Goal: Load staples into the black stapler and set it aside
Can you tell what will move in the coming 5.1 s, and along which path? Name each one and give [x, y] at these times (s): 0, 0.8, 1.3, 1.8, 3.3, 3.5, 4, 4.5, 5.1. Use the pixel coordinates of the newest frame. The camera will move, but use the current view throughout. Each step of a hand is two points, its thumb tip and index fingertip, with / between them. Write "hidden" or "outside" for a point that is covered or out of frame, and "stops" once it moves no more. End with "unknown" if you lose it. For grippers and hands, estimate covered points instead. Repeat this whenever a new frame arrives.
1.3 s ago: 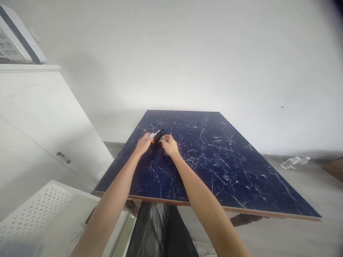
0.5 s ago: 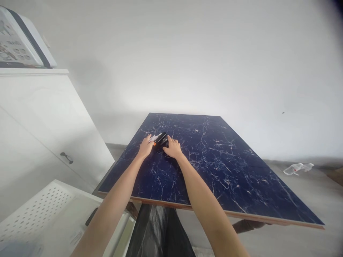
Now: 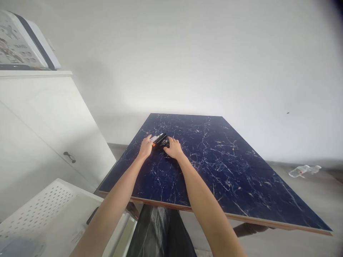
right hand: [165, 148]/[167, 137] [164, 147]/[167, 136] [167, 147]/[167, 139] [169, 146]/[166, 142] [178, 141]/[176, 138] [180, 143]/[177, 141] [171, 148]/[169, 146] [169, 149]/[167, 147] [167, 151]/[165, 149]

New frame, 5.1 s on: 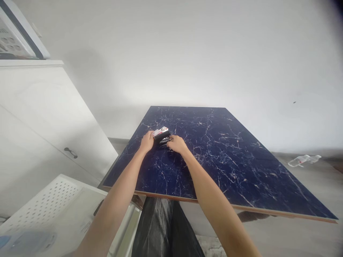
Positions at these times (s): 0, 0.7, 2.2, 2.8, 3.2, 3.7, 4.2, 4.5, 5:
black stapler: [162, 138] [160, 138] [171, 132] [176, 131] stops
red and white staple box: hidden hidden [143, 132] [150, 135] [147, 136] stops
red and white staple box: hidden hidden [157, 136] [157, 136] [156, 137] [159, 134] [166, 133] [171, 138] [172, 138]
left hand: [152, 134]/[155, 132] [150, 134]/[153, 131] [144, 134]/[141, 130] [152, 137]/[151, 134] [150, 135]/[147, 133] [157, 136]/[159, 136] [164, 133]/[163, 132] [169, 143]/[170, 135] [168, 138]/[171, 134]
right hand: [170, 144]/[168, 142] [167, 136]/[168, 132] [164, 145]/[162, 142] [161, 147]/[160, 141] [161, 142]/[162, 140] [163, 142]/[164, 138] [179, 136]/[181, 136] [177, 137]/[177, 137] [176, 138]/[177, 138]

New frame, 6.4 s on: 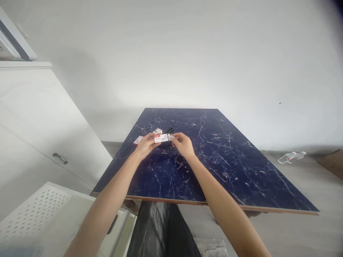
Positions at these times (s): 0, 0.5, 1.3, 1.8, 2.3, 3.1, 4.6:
black stapler: [169, 131] [169, 131] [169, 131] [169, 131] [169, 131] [167, 136] [172, 148]
red and white staple box: [161, 138] [162, 138] [164, 139] [161, 143] [148, 144] [154, 147] [161, 168]
red and white staple box: [148, 136] [148, 136] [148, 136] [148, 136] [148, 136] hidden [160, 147]
small white printed box: [158, 131] [158, 131] [158, 131] [158, 131] [158, 131] [165, 132] [172, 143]
left hand: [158, 138]/[156, 136] [159, 140]/[157, 137] [159, 138]/[161, 135] [160, 141]/[162, 139] [142, 137]/[142, 135] [164, 137]/[168, 134] [160, 153]/[161, 146]
right hand: [172, 138]/[173, 136] [171, 137]/[171, 136] [173, 137]/[172, 137] [169, 141]/[170, 143] [174, 143]/[174, 137] [174, 145]/[177, 131] [176, 154]/[176, 149]

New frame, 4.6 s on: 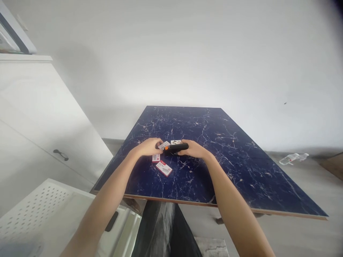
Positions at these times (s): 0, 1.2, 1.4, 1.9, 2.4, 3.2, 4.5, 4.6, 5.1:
red and white staple box: [163, 146] [170, 138] [173, 142] [172, 138] [173, 138] [166, 135] [168, 136] stops
left hand: [163, 152]/[164, 145] [166, 138]/[167, 130] [170, 148]/[174, 139] [166, 139]/[169, 135] [167, 140]/[169, 135] [163, 136]/[163, 133] stops
right hand: [179, 154]/[179, 149] [178, 136]/[178, 135] [180, 134]/[178, 137] [177, 139]/[172, 135] [179, 136]/[178, 133] [182, 137]/[178, 134] [176, 142]/[176, 140] stops

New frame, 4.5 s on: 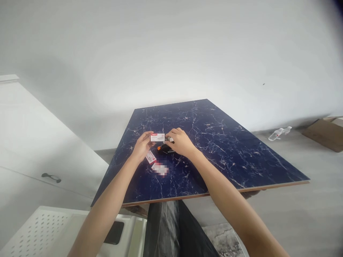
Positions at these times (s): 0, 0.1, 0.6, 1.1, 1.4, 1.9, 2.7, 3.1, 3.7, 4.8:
red and white staple box: [158, 137] [158, 138] [158, 137] [159, 136] [158, 137] [165, 136] stops
left hand: [153, 137]/[153, 134] [153, 136]/[153, 133] [154, 136]/[153, 134] [154, 136]/[153, 133] [154, 137]/[153, 134] [162, 139]/[160, 137] [164, 141]/[164, 137] [165, 142]/[165, 136] [162, 140]/[162, 136] [162, 144]/[163, 138]
right hand: [166, 141]/[166, 139] [167, 142]/[167, 140] [168, 139]/[168, 139] [169, 140]/[167, 139] [169, 140]/[168, 139] [173, 129]/[172, 127] [176, 124]/[174, 125] [177, 123]/[175, 124] [180, 121]/[179, 122] [177, 129]/[171, 128]

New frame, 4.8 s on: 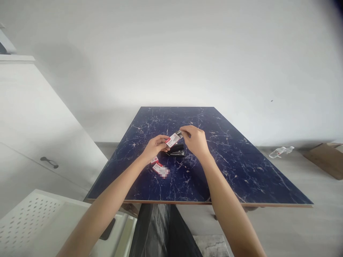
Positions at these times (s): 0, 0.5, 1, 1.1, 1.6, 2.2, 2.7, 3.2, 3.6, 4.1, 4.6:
red and white staple box: [173, 140] [172, 139] [170, 137] [171, 137] [170, 138] [170, 136] [167, 133] [156, 144] hidden hidden hidden
strip of metal staples: [181, 133] [182, 133] [189, 131] hidden hidden hidden hidden hidden hidden hidden [193, 151]
left hand: [168, 144]/[169, 139] [167, 144]/[169, 139] [166, 143]/[167, 138] [167, 143]/[168, 138] [166, 140]/[167, 137] [163, 139]/[166, 134] [164, 139]/[164, 131] [155, 142]/[156, 140] [162, 147]/[163, 145] [163, 148]/[163, 146] [162, 147]/[161, 145]
right hand: [185, 132]/[179, 130] [186, 127]/[187, 126] [190, 126]/[188, 129] [185, 129]/[184, 130] [179, 132]/[178, 133] [177, 133]/[176, 133] [175, 134]/[172, 130] [188, 139]/[185, 136] [186, 155]/[184, 152] [185, 154]/[185, 151] [196, 153]/[194, 150]

